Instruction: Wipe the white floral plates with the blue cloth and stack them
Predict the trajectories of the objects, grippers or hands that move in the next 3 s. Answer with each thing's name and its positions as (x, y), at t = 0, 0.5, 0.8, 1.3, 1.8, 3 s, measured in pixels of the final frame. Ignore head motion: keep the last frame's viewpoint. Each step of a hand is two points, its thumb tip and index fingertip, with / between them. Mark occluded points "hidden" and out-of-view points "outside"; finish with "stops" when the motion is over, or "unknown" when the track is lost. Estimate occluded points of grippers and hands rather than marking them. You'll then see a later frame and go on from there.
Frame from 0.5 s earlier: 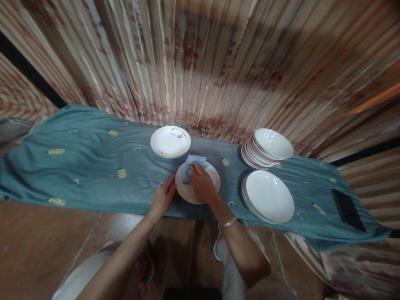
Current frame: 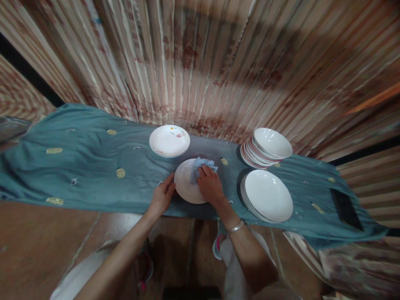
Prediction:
blue cloth: (203, 167) (209, 176) (208, 182) (199, 195) (186, 194) (177, 175)
right hand: (199, 178)/(197, 169) (206, 182)/(203, 181) (207, 187)/(206, 190) (202, 197)/(198, 197) (190, 198)/(182, 196) (181, 182)/(173, 171)

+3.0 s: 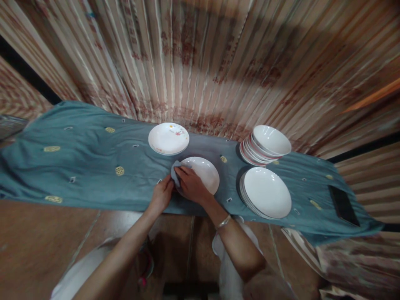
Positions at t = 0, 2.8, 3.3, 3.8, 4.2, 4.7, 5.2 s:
blue cloth: (176, 172) (187, 183) (191, 172) (201, 170) (199, 163) (185, 164) (176, 175)
left hand: (173, 181)/(177, 174) (176, 181)/(179, 173) (176, 181)/(178, 173) (176, 180)/(179, 173) (176, 181)/(180, 173) (176, 182)/(181, 173) (172, 181)/(171, 169)
right hand: (181, 180)/(172, 169) (188, 185)/(183, 180) (191, 176)/(186, 172) (199, 173)/(195, 170) (197, 169)/(195, 161) (188, 170)/(183, 159) (182, 181)/(171, 173)

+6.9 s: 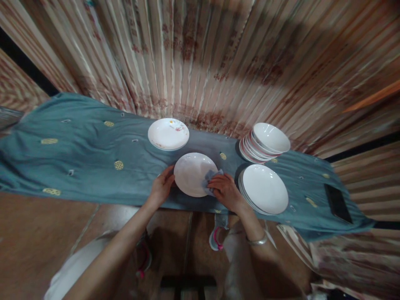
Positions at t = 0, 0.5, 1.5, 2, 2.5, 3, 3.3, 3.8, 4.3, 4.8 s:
blue cloth: (212, 180) (193, 186) (192, 160) (207, 159) (212, 166) (213, 179) (207, 186) (196, 185) (200, 170) (214, 161)
right hand: (214, 189)/(205, 190) (197, 193)/(184, 192) (188, 172)/(184, 161) (200, 169)/(197, 162) (209, 175)/(206, 169) (211, 183)/(209, 185) (205, 189)/(203, 191) (196, 190)/(191, 187) (202, 176)/(195, 175) (219, 167)/(211, 161)

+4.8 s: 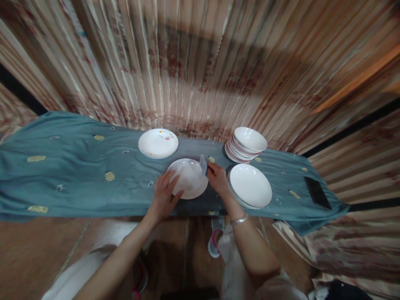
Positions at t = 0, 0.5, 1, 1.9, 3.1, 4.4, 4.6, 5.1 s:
white floral plate: (188, 178) (186, 178) (187, 176) (187, 185) stops
blue cloth: (203, 165) (206, 165) (215, 162) (192, 166) (188, 170) (200, 185) (200, 185) (200, 189)
left hand: (181, 191)/(180, 178) (182, 196)/(190, 195) (184, 190)/(187, 188) (173, 181)/(173, 179) (175, 185)/(174, 179) stops
right hand: (208, 170)/(200, 165) (210, 167)/(203, 167) (218, 160)/(214, 161) (198, 172)/(190, 167) (188, 171)/(186, 165) (199, 197)/(203, 180) (199, 198)/(203, 181) (196, 202)/(200, 184)

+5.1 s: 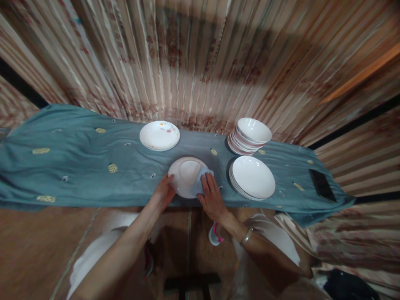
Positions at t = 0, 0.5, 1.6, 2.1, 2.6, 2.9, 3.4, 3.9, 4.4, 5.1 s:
blue cloth: (202, 181) (193, 185) (176, 184) (175, 182) (174, 179) (173, 176) (171, 172) (172, 166) (178, 162) (189, 162)
right hand: (198, 194)/(201, 176) (193, 197)/(189, 183) (180, 197)/(171, 187) (175, 195)/(169, 185) (173, 192)/(166, 183) (172, 191)/(165, 182) (169, 182)/(166, 176) (172, 172)/(170, 167) (179, 166)/(177, 161) (191, 165)/(190, 159)

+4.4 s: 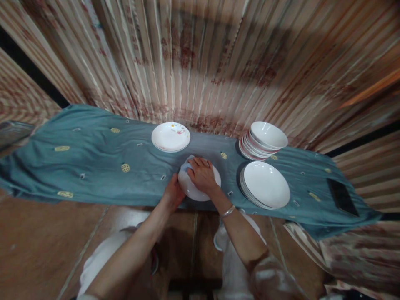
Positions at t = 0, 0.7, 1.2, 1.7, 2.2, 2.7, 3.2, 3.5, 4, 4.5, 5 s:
blue cloth: (188, 164) (199, 164) (207, 168) (212, 174) (213, 180) (212, 188) (204, 196) (199, 198) (195, 195) (192, 191) (187, 187)
right hand: (189, 168)/(187, 163) (201, 168)/(200, 161) (208, 172)/(208, 165) (211, 180)/(212, 173) (212, 189)/(214, 179) (208, 199)/(212, 186) (203, 205)/(206, 190) (199, 207)/(199, 192) (195, 207)/(192, 193) (194, 202)/(187, 192) (190, 196)/(181, 187)

